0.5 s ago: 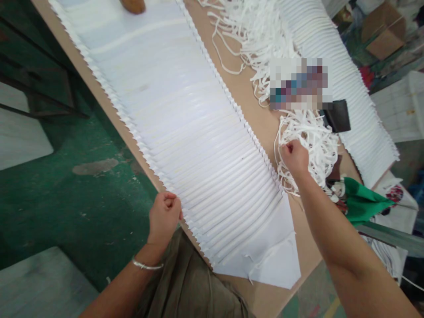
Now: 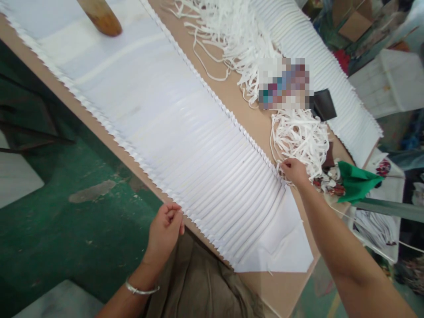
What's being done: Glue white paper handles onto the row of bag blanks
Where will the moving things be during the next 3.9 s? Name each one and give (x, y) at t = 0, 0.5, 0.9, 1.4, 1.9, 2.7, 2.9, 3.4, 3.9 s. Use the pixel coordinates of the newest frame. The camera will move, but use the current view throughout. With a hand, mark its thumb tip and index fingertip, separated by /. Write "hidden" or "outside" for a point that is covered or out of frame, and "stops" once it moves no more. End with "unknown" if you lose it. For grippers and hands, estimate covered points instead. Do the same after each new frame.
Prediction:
white paper handle strip: (280, 164) (291, 195) (247, 236) (228, 232) (224, 197) (229, 173) (229, 173) (226, 174) (221, 175)
left hand: (183, 210)/(178, 209) (139, 230)/(144, 222) (246, 242)/(245, 245) (217, 237)/(215, 240) (192, 213)/(192, 221) (193, 203)/(192, 207) (193, 202)/(193, 207) (191, 202)/(189, 206) (190, 202)/(187, 206)
right hand: (281, 162)/(284, 166) (295, 201)/(298, 202) (252, 245)/(246, 248) (238, 234)/(238, 237) (247, 189)/(249, 191) (258, 154)/(260, 154) (257, 153)/(260, 152) (254, 148)/(256, 149) (251, 149)/(251, 150)

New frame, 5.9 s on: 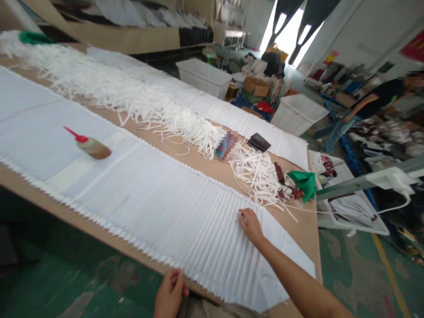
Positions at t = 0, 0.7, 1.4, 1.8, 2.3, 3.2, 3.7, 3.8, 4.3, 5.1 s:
short white paper strip: hidden hidden hidden (281, 280) (260, 274) (255, 262) (249, 245) (245, 242) (230, 225) (218, 211)
right hand: (240, 218)/(238, 213) (227, 192)/(226, 193) (263, 216)/(263, 217) (284, 286)/(281, 285) (265, 278)/(264, 279) (257, 265)/(258, 272) (254, 249)/(250, 248) (249, 244)/(247, 247) (233, 221)/(235, 225) (223, 190)/(224, 192)

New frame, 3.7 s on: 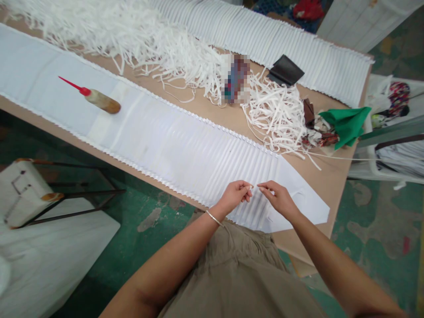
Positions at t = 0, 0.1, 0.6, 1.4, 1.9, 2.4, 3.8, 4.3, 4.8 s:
short white paper strip: (254, 186) (250, 184) (236, 170) (226, 157) (226, 158) hidden hidden hidden hidden
white paper handle strip: hidden hidden hidden hidden hidden (254, 127) (229, 188) (219, 170) (217, 162)
left hand: (252, 188)/(252, 190) (250, 187)/(250, 186) (234, 176)/(234, 173) (220, 182)/(222, 182) (220, 182)/(221, 183) (212, 187)/(214, 188) (209, 209)/(214, 213) (199, 200)/(200, 205) (202, 195)/(202, 199)
right hand: (260, 190)/(256, 189) (253, 186)/(253, 188) (238, 166)/(242, 169) (232, 137)/(233, 139) (233, 135)/(235, 135) (256, 125)/(257, 128) (245, 172)/(253, 174) unknown

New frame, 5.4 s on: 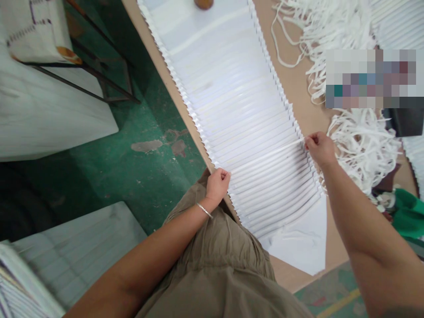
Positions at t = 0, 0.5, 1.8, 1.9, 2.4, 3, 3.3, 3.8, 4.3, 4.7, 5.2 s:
white paper handle strip: hidden hidden (325, 160) (311, 165) (259, 198) (264, 168) (266, 157) (265, 154) (261, 154) (261, 154) hidden
left hand: (228, 174)/(227, 179) (228, 174)/(227, 179) (235, 197)/(236, 199) (244, 199)/(249, 198) (236, 199)/(237, 203) (225, 179)/(222, 184) (226, 172)/(225, 178) (226, 171)/(225, 175) (226, 170)/(225, 175) (227, 169)/(224, 175) (224, 174)/(220, 180)
right hand: (306, 140)/(307, 142) (300, 139)/(300, 141) (323, 162)/(322, 163) (302, 177)/(303, 179) (273, 199)/(272, 201) (297, 160)/(301, 164) (303, 143)/(306, 146) (302, 136)/(303, 138) (297, 136)/(298, 138) (298, 136)/(299, 137) (325, 145)/(325, 149)

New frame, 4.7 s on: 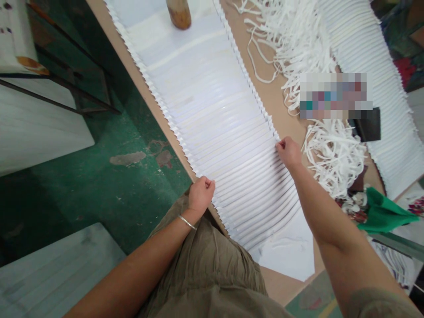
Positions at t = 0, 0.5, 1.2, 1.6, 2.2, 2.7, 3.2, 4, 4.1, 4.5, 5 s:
white paper handle strip: hidden (304, 156) (256, 214) (248, 190) (247, 160) (246, 158) (244, 158) (240, 161) (243, 160) hidden hidden
left hand: (212, 182)/(210, 189) (209, 188)/(205, 195) (253, 221)/(257, 224) (217, 204)/(216, 210) (208, 181)/(208, 185) (208, 179)/(208, 183) (208, 179)/(208, 184) (209, 176)/(206, 183) (208, 177)/(204, 184) (201, 186)/(197, 194) (209, 195)/(207, 204)
right hand: (280, 146)/(281, 146) (304, 153)/(304, 157) (262, 225)/(263, 229) (279, 180)/(282, 185) (283, 143)/(286, 144) (281, 141)/(282, 142) (277, 140)/(279, 142) (273, 141)/(274, 142) (283, 140)/(285, 142) (322, 147)/(326, 149) (331, 144)/(316, 150)

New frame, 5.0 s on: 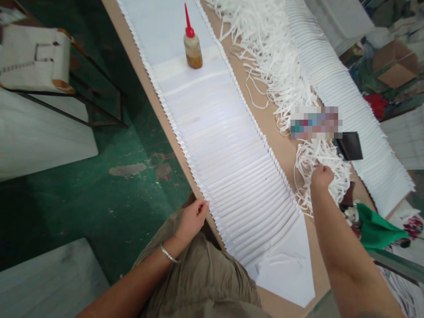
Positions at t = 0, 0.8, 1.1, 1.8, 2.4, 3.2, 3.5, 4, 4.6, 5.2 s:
white paper handle strip: (317, 165) (241, 202) (236, 199) (240, 211) (243, 202) (242, 169) (241, 166) (239, 166) (237, 168) hidden
curled white paper handle strip: hidden (244, 202) (241, 194) (242, 212) (250, 235) stops
left hand: (209, 203)/(206, 213) (209, 211)/(208, 219) (226, 216)/(225, 223) (232, 218)/(232, 223) (216, 207)/(217, 215) (205, 186)/(204, 189) (204, 185)/(205, 188) (204, 185)/(204, 187) (204, 183)/(203, 188) (200, 190)/(197, 191)
right hand: (318, 160)/(306, 165) (274, 201)/(276, 210) (247, 205)/(244, 203) (252, 214)/(245, 203) (268, 199)/(273, 204) (273, 157)/(276, 158) (271, 152)/(273, 154) (268, 150)/(270, 152) (264, 152)/(265, 153) (308, 162)/(309, 163)

